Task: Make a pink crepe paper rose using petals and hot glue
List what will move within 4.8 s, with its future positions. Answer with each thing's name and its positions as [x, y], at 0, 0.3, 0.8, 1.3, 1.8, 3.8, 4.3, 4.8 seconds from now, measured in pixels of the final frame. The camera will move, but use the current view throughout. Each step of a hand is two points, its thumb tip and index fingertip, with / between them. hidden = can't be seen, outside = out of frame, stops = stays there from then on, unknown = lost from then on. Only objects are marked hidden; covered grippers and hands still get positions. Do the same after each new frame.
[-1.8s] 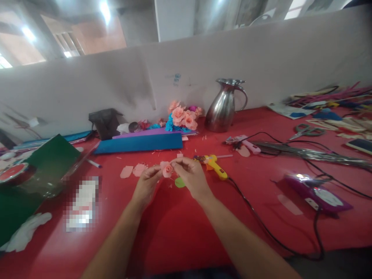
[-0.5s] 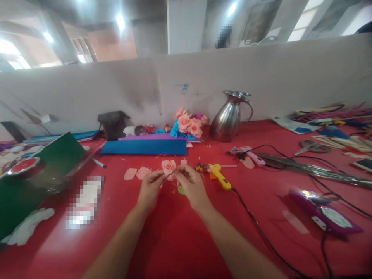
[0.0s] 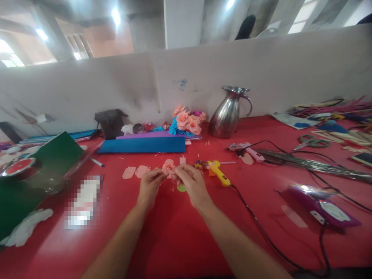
pink crepe paper rose: [169, 167] [170, 168] [162, 161] [139, 154] [127, 153] [143, 161] [163, 179] [166, 175]
yellow hot glue gun: [216, 170] [216, 170] [216, 170] [216, 170] [216, 170] [216, 170] [214, 170] [225, 169]
pink crepe paper petal: hidden hidden [169, 171] [169, 171] [169, 171] [163, 169] [174, 200] [173, 197]
left hand: [168, 174]/[170, 172] [169, 174]/[169, 172] [167, 171]/[166, 171] [148, 164]/[145, 166] [134, 162]/[132, 165] [157, 169]/[159, 172] [168, 196]/[169, 195] [168, 195]/[168, 194]
right hand: [174, 168]/[174, 177] [176, 168]/[177, 176] [178, 167]/[181, 174] [175, 168]/[176, 176] [162, 181]/[158, 184] [160, 171]/[163, 168] [216, 177]/[218, 172] [218, 177]/[218, 171]

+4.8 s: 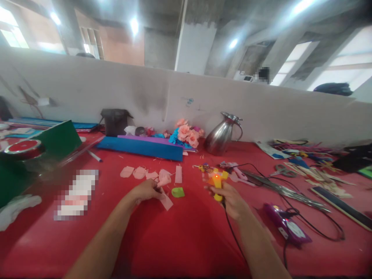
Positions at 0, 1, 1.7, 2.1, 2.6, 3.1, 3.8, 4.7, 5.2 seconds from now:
pink crepe paper rose: [164, 179] [164, 180] [164, 180] [165, 180] [166, 182] [163, 175] [163, 165] stops
yellow hot glue gun: [217, 181] [191, 209] [190, 209] [192, 208] [208, 203] [204, 179] [217, 184] stops
pink crepe paper petal: [166, 201] [164, 202] [163, 202] [165, 202] [164, 203] [166, 182] [179, 168] [175, 167] [172, 169]
left hand: [164, 198]/[164, 198] [162, 200]/[163, 198] [161, 203]/[161, 197] [163, 203]/[160, 198] [162, 202]/[161, 198] [165, 185]/[164, 179] [163, 171]/[165, 176] [168, 176]/[168, 175] [170, 177]/[170, 175]
right hand: [211, 188]/[211, 183] [186, 215]/[188, 224] [186, 214]/[186, 220] [188, 214]/[187, 212] [201, 208]/[198, 206] [198, 178]/[198, 178] [182, 165]/[179, 163] [182, 165]/[177, 164] [178, 167]/[171, 168]

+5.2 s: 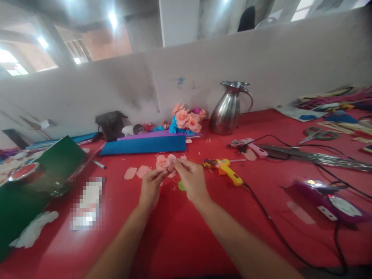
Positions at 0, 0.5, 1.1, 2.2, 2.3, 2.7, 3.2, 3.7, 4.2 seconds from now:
right hand: [174, 160]/[167, 161] [172, 161]/[166, 160] [172, 161]/[167, 162] [166, 167]/[165, 167] [166, 167]/[164, 167] [165, 169]/[162, 167] [162, 172]/[160, 170] [167, 168]/[167, 166] [166, 169]/[168, 168]

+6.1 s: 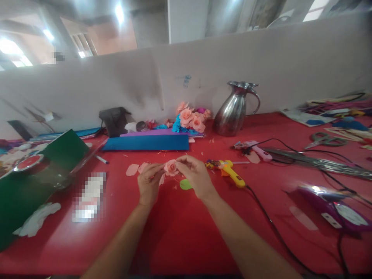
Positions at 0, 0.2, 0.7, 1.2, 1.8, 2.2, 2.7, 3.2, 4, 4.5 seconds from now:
left hand: [165, 168]/[166, 166] [166, 169]/[165, 166] [168, 170]/[168, 166] [169, 170]/[168, 166] [167, 169]/[166, 167] [165, 169]/[163, 165] [165, 169]/[162, 164] [163, 170]/[160, 165] [166, 169]/[164, 168] [174, 178]/[177, 178]
right hand: [176, 163]/[176, 164] [177, 162]/[177, 165] [177, 163]/[175, 165] [175, 168]/[175, 160] [176, 165]/[176, 159] [172, 167]/[174, 176] [170, 169]/[170, 175] [165, 175]/[166, 174] [170, 179]/[171, 183] [176, 162]/[176, 170]

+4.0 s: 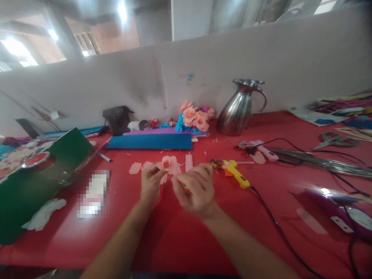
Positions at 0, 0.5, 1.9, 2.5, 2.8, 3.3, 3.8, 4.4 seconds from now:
pink crepe paper rose: [167, 164] [175, 172] [173, 173] [170, 169] [168, 165] [168, 166] [163, 163] [152, 154]
left hand: [169, 168]/[167, 167] [177, 177]/[180, 177] [175, 178]/[178, 174] [173, 173]/[177, 169] [171, 170]/[173, 171] [171, 170]/[172, 172] [168, 168]/[167, 169] [158, 160]/[158, 164]
right hand: [174, 179]/[175, 183] [180, 161]/[179, 170] [178, 167]/[178, 172] [185, 154]/[181, 167] [173, 165]/[175, 175] [172, 167]/[177, 175] [174, 168]/[176, 175] [178, 166]/[177, 172]

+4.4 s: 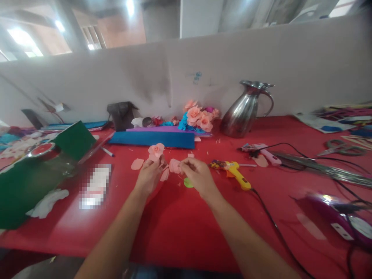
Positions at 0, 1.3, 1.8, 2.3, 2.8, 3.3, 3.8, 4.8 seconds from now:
pink crepe paper rose: [156, 151] [112, 152] [123, 153] [127, 154] [125, 154] [128, 154] [133, 154] [137, 155]
left hand: [161, 158]/[162, 161] [121, 152]/[121, 153] [132, 154]/[131, 155] [136, 156]/[135, 157] [135, 156]/[133, 156] [139, 159]/[138, 157] [141, 160]/[141, 158] [146, 160]/[144, 159]
right hand: [181, 164]/[180, 170] [177, 159]/[172, 157] [155, 162]/[154, 164] [161, 159]/[160, 158] [175, 164]/[174, 166] [153, 164]/[151, 166] [149, 163]/[149, 163] [155, 152]/[154, 156]

